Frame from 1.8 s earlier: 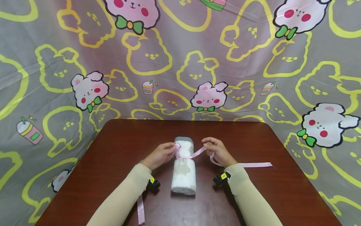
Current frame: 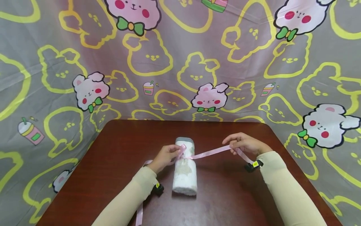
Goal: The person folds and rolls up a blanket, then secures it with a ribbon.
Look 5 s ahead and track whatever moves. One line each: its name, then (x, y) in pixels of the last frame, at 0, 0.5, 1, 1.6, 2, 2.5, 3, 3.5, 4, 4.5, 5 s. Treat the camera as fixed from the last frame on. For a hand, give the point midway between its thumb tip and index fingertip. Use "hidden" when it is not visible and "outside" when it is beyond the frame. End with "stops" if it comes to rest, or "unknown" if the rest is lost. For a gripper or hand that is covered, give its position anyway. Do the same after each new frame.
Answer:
pink satin ribbon: (189, 158) (189, 158) (190, 157) (190, 156) (190, 156) (189, 155) (184, 156) stops
right hand: (227, 146) (243, 140) (252, 124) (219, 95) (196, 96) (164, 113) (151, 125) (182, 133) (185, 151) (185, 155) (182, 159)

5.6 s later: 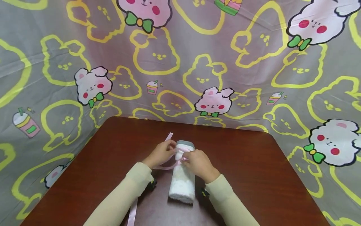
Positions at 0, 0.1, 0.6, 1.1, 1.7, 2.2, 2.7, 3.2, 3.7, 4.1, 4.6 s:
left hand: (176, 149) (176, 148) (172, 152) (151, 159) (122, 164) (109, 164) (125, 163) (164, 176) (145, 180) (130, 188) (131, 191)

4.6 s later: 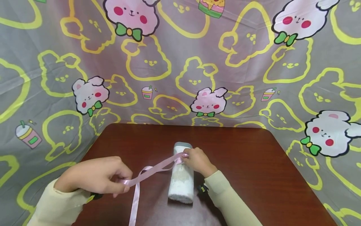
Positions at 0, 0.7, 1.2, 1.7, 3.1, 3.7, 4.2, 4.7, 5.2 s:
left hand: (123, 191) (189, 185) (197, 194) (189, 179) (182, 160) stops
right hand: (183, 158) (184, 158) (185, 160) (184, 160) (182, 157) (183, 150) (187, 175) (188, 183) (187, 192)

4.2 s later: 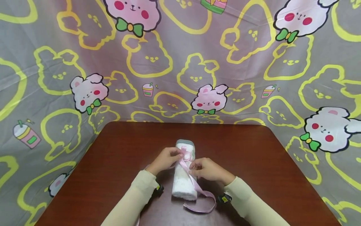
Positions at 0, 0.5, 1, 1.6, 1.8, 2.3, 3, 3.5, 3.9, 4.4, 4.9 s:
right hand: (190, 173) (191, 180) (191, 190) (215, 177) (227, 172) (227, 184) (191, 164) (187, 157) stops

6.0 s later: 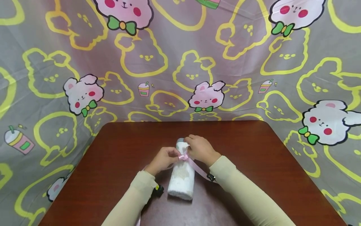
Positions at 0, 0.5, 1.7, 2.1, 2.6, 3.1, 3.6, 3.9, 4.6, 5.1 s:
left hand: (181, 159) (180, 157) (179, 152) (176, 152) (173, 152) (169, 156) (167, 160) (168, 158) (176, 147) (174, 146)
right hand: (187, 146) (185, 150) (193, 150) (200, 153) (205, 157) (209, 163) (211, 165) (210, 159) (199, 137) (195, 151)

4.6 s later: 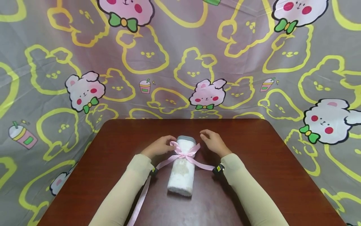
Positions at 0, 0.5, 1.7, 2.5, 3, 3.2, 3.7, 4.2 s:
left hand: (176, 145) (174, 143) (184, 159) (179, 157) (176, 146) (177, 143) (172, 146) (172, 177)
right hand: (200, 135) (195, 149) (191, 167) (198, 168) (194, 151) (194, 149) (195, 148) (197, 171)

